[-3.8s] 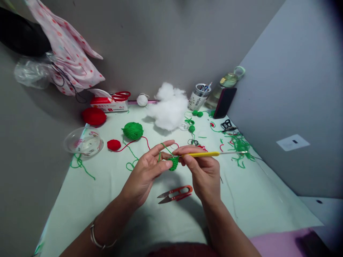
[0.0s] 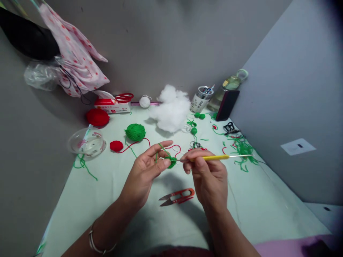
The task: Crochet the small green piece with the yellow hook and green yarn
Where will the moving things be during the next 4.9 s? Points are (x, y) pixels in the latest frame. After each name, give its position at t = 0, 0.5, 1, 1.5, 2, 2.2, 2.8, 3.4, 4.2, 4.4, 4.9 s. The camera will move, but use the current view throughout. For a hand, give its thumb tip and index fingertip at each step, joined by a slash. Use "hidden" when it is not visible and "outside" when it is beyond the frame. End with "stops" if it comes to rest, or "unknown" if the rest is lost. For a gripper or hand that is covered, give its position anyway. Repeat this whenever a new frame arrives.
yellow-handled crochet hook: (212, 158) (204, 179) (208, 155) (211, 170) (190, 200) (221, 168) (211, 152) (192, 194) (209, 157) (208, 152) (216, 160)
small green crochet piece: (171, 162) (175, 165) (175, 165) (169, 161) (174, 164) (170, 162) (173, 169) (174, 167) (175, 164) (175, 164) (172, 163)
left hand: (174, 158)/(173, 143) (176, 159)/(177, 148) (176, 161)/(178, 149) (171, 162)/(175, 149) (178, 163)/(175, 145) (173, 159)/(172, 143) (179, 167)/(181, 148) (177, 159)/(175, 146) (177, 160)/(178, 146) (176, 161)/(178, 147) (174, 162)/(175, 148)
right hand: (194, 157)/(186, 158) (186, 164)/(179, 159) (194, 153)/(187, 155) (188, 165)/(179, 164) (179, 171)/(171, 167) (197, 162)/(188, 161) (200, 151)/(192, 157) (179, 167)/(173, 161) (190, 154)/(184, 154) (197, 150)/(188, 154) (196, 157)/(187, 159)

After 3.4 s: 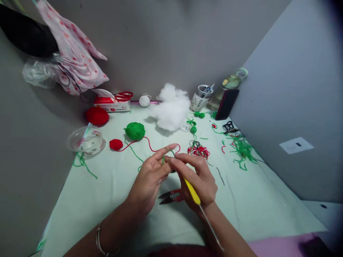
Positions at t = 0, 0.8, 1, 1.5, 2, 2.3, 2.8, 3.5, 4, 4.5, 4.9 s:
yellow-handled crochet hook: (192, 191) (209, 155) (208, 149) (216, 157) (211, 166) (212, 175) (221, 164) (206, 168) (206, 163) (204, 154) (203, 152)
small green crochet piece: (174, 164) (175, 162) (174, 162) (171, 161) (169, 158) (172, 160) (169, 161) (178, 164) (174, 164) (173, 166) (177, 164)
left hand: (176, 157)/(175, 144) (177, 157)/(178, 144) (175, 159)/(177, 145) (174, 160)/(175, 146) (170, 162)/(174, 149) (173, 162)/(170, 142) (171, 158)/(173, 140) (179, 158)/(177, 143) (177, 161)/(177, 144) (177, 162)/(180, 147) (182, 167)/(179, 142)
right hand: (179, 165)/(173, 158) (189, 152)/(183, 152) (196, 148)/(188, 152) (196, 154)/(186, 157) (188, 163)/(180, 161) (185, 165)/(177, 165) (199, 159)/(192, 158) (183, 159)/(177, 156) (185, 158)/(178, 157) (190, 153)/(183, 155) (190, 151)/(183, 153)

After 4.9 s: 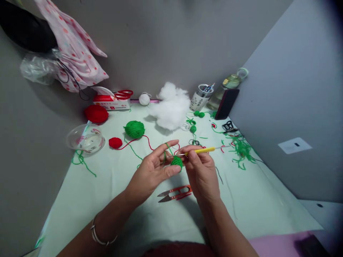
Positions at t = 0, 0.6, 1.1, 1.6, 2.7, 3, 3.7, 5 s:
yellow-handled crochet hook: (203, 151) (205, 151) (204, 153) (202, 154) (202, 151) (208, 152) (209, 171) (205, 159)
small green crochet piece: (177, 163) (171, 158) (171, 162) (172, 162) (176, 162) (173, 160) (168, 159) (175, 164)
left hand: (182, 166)/(178, 141) (178, 159)/(177, 142) (175, 157)/(173, 137) (179, 160)/(170, 137) (179, 163)/(175, 137) (176, 157)/(173, 141) (174, 158)/(169, 140) (178, 160)/(180, 145)
right hand: (190, 149)/(183, 152) (191, 148)/(185, 150) (188, 152)/(182, 154) (184, 154)/(180, 153) (193, 148)/(186, 153) (196, 149)/(187, 153) (187, 163)/(176, 161) (187, 154)/(181, 155)

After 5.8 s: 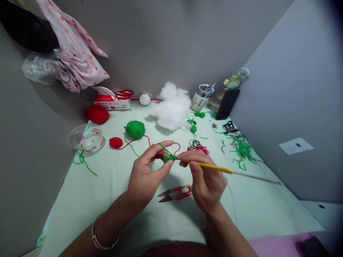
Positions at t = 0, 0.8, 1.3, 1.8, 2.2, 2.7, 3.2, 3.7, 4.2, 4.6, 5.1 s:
yellow-handled crochet hook: (212, 167) (211, 155) (208, 155) (208, 155) (213, 153) (213, 155) (202, 159) (173, 161) (163, 161) (165, 161) (167, 162)
small green crochet piece: (169, 158) (172, 163) (172, 160) (173, 162) (171, 160) (172, 161) (175, 164) (155, 168) (149, 171) (149, 171) (151, 172)
left hand: (175, 159)/(173, 143) (178, 160)/(177, 141) (178, 158)/(180, 145) (176, 156)/(177, 150) (173, 154)/(172, 153) (174, 156)/(173, 154) (178, 159)/(174, 138) (159, 158)/(160, 155) (153, 161)/(155, 159) (155, 162)/(156, 160) (156, 163)/(157, 159)
right hand: (189, 162)/(179, 160) (195, 153)/(187, 156) (192, 153)/(182, 152) (190, 152)/(184, 150) (195, 151)/(188, 151) (193, 153)/(187, 152) (182, 157)/(177, 156) (158, 161)/(156, 161) (148, 163)/(149, 161) (150, 163)/(150, 161) (151, 163)/(151, 162)

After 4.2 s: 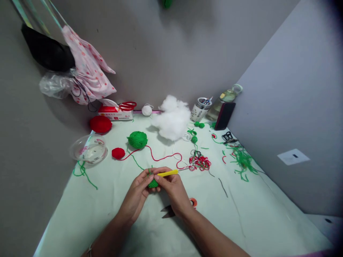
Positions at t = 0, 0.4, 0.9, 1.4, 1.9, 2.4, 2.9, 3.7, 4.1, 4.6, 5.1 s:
yellow-handled crochet hook: (167, 173) (169, 173) (171, 174) (171, 176) (169, 177) (167, 176) (168, 176) (213, 198) (221, 191) (209, 187) (202, 176)
small green crochet piece: (153, 183) (153, 183) (155, 184) (155, 186) (153, 188) (151, 186) (150, 186) (176, 203) (182, 199) (173, 194) (167, 185)
left hand: (157, 173)/(158, 171) (159, 174)/(159, 171) (160, 175)/(161, 170) (160, 177)/(160, 172) (159, 178)/(160, 173) (156, 178)/(156, 174) (155, 176)/(156, 173) (177, 195)/(167, 167) (182, 191)/(177, 166) (176, 191)/(172, 165) (171, 184)/(165, 158)
right hand: (153, 175)/(153, 173) (154, 175)/(154, 173) (156, 175)/(155, 174) (154, 178)/(155, 176) (153, 180)/(153, 177) (153, 177)/(151, 176) (154, 174)/(151, 176) (187, 199)/(181, 191) (195, 188)/(191, 187) (185, 186)/(181, 185) (186, 176)/(180, 176)

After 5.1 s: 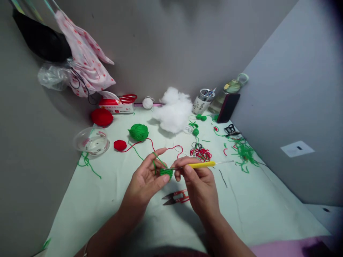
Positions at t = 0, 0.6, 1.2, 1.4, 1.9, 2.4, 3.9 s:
yellow-handled crochet hook: (200, 165) (208, 192) (204, 178) (187, 208) (201, 168) (199, 164) (206, 169)
small green crochet piece: (166, 173) (163, 174) (170, 180) (170, 179) (171, 179) (168, 178) (165, 178)
left hand: (170, 172)/(165, 149) (168, 173)/(162, 155) (172, 175)/(169, 155) (172, 173)/(171, 158) (172, 176)/(172, 158) (169, 176)/(169, 157) (169, 172)/(168, 158)
right hand: (185, 165)/(178, 165) (180, 180)/(168, 180) (181, 173)/(174, 174) (175, 179)/(165, 175) (181, 167)/(175, 168) (183, 164)/(176, 167) (189, 168)/(181, 172)

